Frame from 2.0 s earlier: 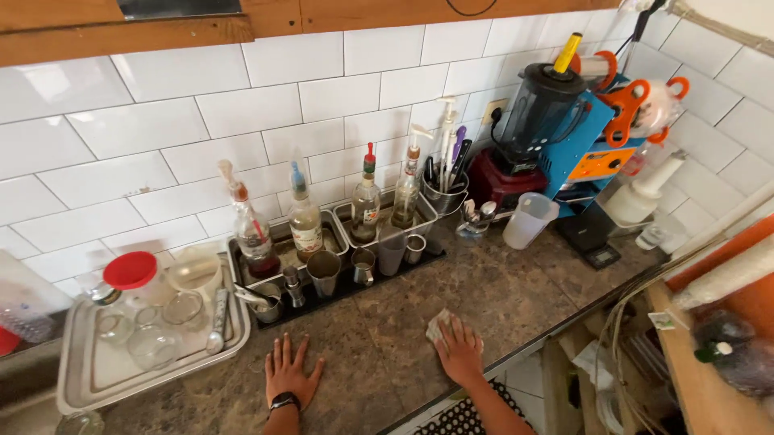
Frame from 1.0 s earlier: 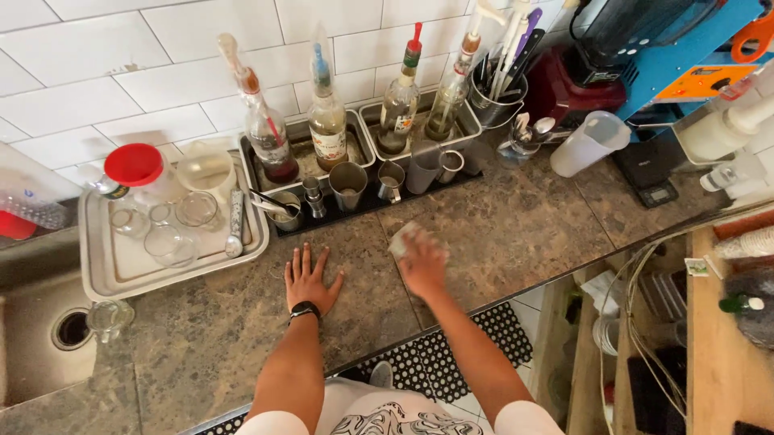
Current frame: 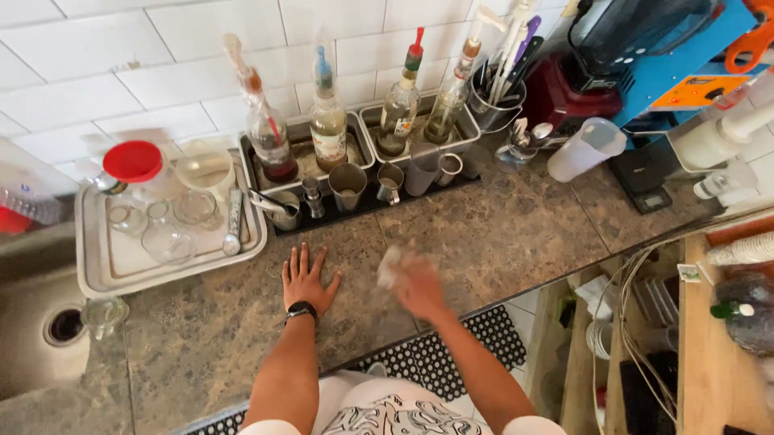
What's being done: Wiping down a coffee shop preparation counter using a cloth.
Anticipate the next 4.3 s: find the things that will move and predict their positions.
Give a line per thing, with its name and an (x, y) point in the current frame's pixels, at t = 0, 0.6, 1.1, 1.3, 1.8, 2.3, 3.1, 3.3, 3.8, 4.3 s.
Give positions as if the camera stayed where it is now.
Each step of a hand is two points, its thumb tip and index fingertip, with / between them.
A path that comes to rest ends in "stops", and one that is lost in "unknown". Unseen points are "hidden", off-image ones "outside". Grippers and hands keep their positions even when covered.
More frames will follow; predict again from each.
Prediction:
small grey-green checked cloth: (398, 268) (392, 286) (401, 257) (389, 305) (403, 260) (454, 253) (449, 238) (390, 268) (464, 246) (433, 283)
right hand: (395, 283)/(391, 259) (392, 297)/(380, 281) (394, 271)/(390, 253) (389, 318)/(377, 297) (400, 276)/(393, 248) (440, 264)/(443, 242) (434, 248)/(440, 225) (387, 288)/(383, 262) (447, 255)/(456, 234) (432, 298)/(424, 275)

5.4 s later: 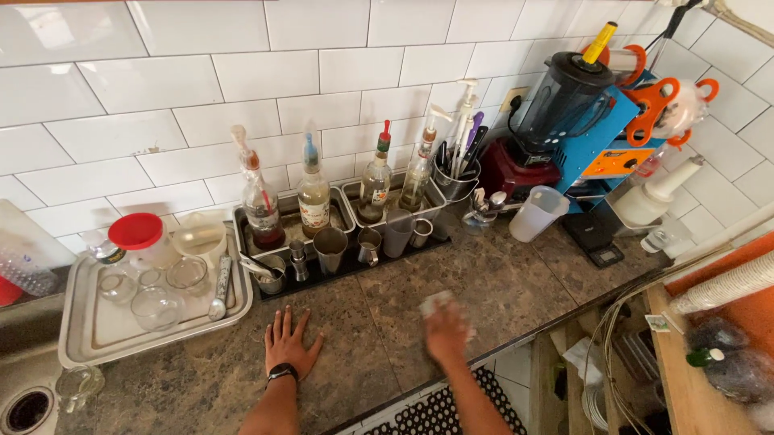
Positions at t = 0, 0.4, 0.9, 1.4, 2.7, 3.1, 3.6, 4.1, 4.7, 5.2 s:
small grey-green checked cloth: (443, 311) (384, 366) (391, 338) (456, 310) (353, 383) (430, 330) (355, 374) (368, 356) (400, 326) (405, 345)
right hand: (431, 319)/(440, 301) (380, 379)/(375, 367) (387, 352)/(387, 328) (440, 318)/(449, 298) (345, 404)/(336, 380) (417, 341)/(420, 320) (346, 392)/(342, 367) (354, 375)/(356, 348) (383, 336)/(390, 322) (392, 359)/(396, 333)

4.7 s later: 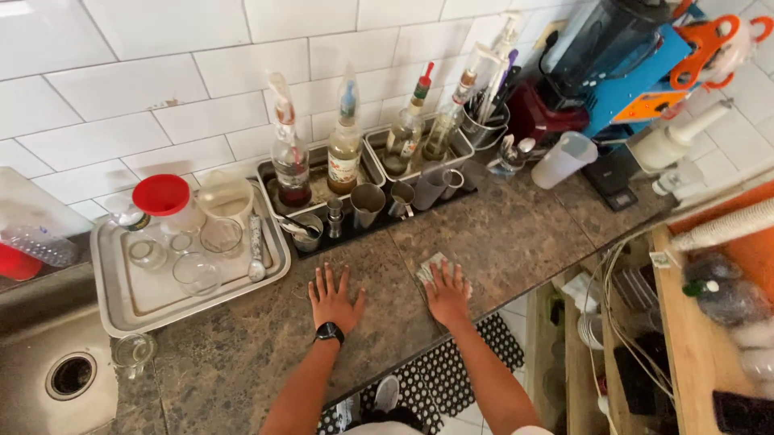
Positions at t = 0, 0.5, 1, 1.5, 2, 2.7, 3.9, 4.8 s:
small grey-green checked cloth: (438, 273) (445, 291) (446, 287) (483, 269) (491, 264) (490, 258) (389, 295) (355, 289)
left hand: (362, 290)/(346, 267) (367, 292)/(347, 266) (367, 292)/(346, 267) (367, 291)/(349, 265) (371, 293)/(350, 268) (368, 292)/(349, 267) (362, 293)/(352, 273) (391, 303)/(371, 278)
right hand: (425, 284)/(428, 270) (437, 305)/(438, 281) (440, 303)/(440, 279) (471, 279)/(478, 259) (478, 273)/(485, 252) (476, 264)/(484, 246) (452, 269)/(456, 251) (469, 268)/(478, 253)

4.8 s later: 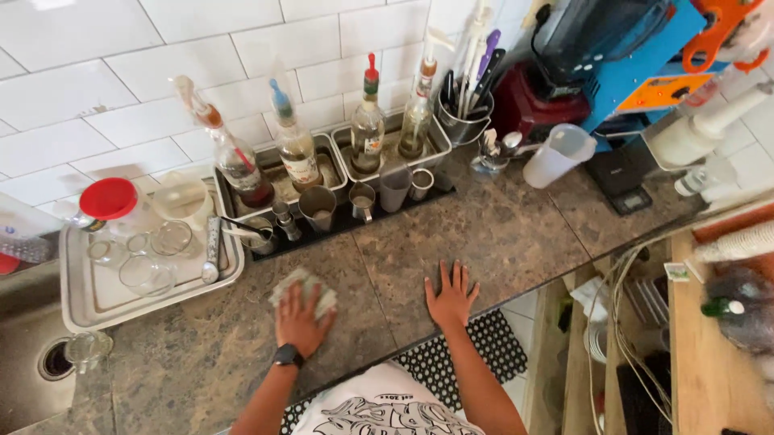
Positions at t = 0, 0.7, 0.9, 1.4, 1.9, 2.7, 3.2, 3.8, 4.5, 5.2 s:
small grey-green checked cloth: (302, 294) (308, 291) (318, 271) (308, 292) (334, 290) (314, 307) (350, 322) (349, 323) (352, 324) (323, 332)
left hand: (338, 310)/(321, 282) (339, 308)/(324, 279) (344, 291)/(331, 267) (336, 316)/(327, 283) (350, 297)/(336, 275) (334, 318)/(316, 286) (368, 337)/(356, 298) (364, 337)/(358, 301) (369, 335)/(360, 301) (342, 350)/(332, 309)

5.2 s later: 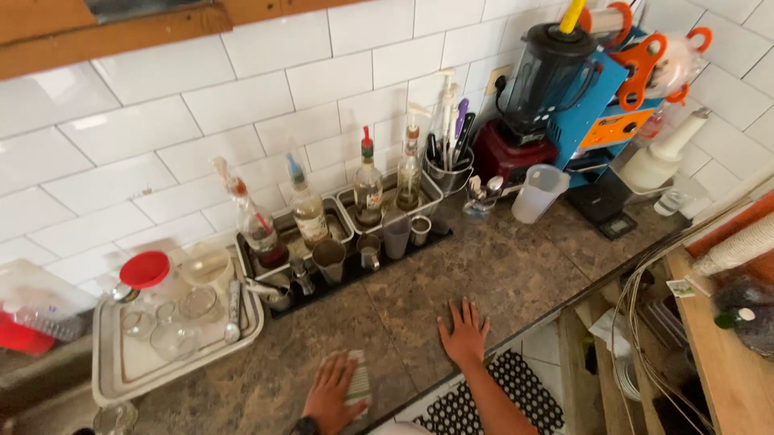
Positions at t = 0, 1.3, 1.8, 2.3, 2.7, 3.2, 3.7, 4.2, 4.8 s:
small grey-green checked cloth: (347, 379) (370, 359) (344, 318) (353, 338) (372, 364) (364, 329) (326, 336) (322, 382) (351, 338)
left hand: (367, 395)/(354, 355) (389, 376)/(373, 339) (370, 329)/(343, 302) (376, 350)/(352, 319) (390, 379)/(377, 341) (385, 345)/(362, 315) (350, 344)/(322, 318) (344, 386)/(317, 357) outside/(181, 434)
right hand: (437, 321)/(452, 300) (437, 320)/(452, 300) (441, 321)/(456, 303) (441, 323)/(455, 303) (441, 322)/(455, 303) (440, 323)/(454, 302) (438, 331)/(446, 318) (420, 331)/(425, 312) (344, 369)/(339, 336)

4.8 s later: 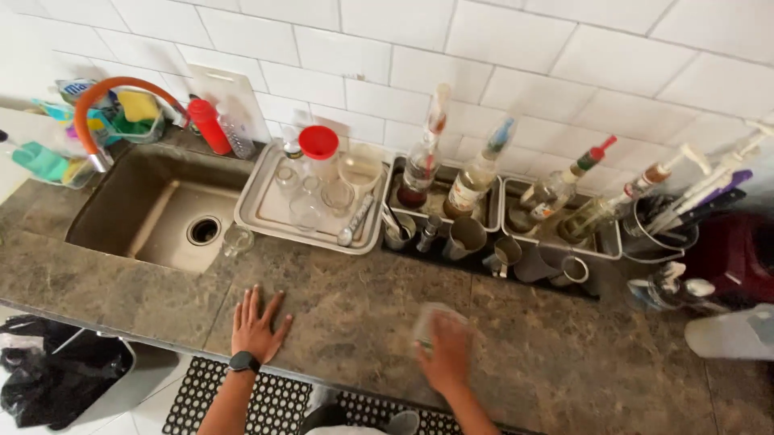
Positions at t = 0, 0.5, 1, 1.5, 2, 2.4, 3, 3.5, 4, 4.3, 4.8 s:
small grey-green checked cloth: (438, 327) (318, 334) (306, 295) (341, 286) (278, 277) (243, 286) (148, 268) (167, 290) (245, 296) (148, 283) (234, 300)
left hand: (290, 320)/(277, 291) (261, 324)/(250, 297) (189, 290)/(176, 264) (185, 293)/(170, 270) (191, 291)/(176, 267) (266, 310)/(264, 277) (186, 271)/(161, 251) (198, 293)/(186, 269) (262, 308)/(259, 282) (182, 284)/(163, 263) (253, 315)/(248, 284)
right hand: (414, 346)/(429, 317) (297, 357)/(312, 319) (285, 315)/(301, 286) (320, 287)/(337, 279) (256, 301)/(267, 265) (291, 287)/(299, 264) (298, 290)/(313, 268) (297, 291)/(311, 270) (299, 290)/(312, 269) (301, 289)/(315, 268) (304, 294)/(318, 270)

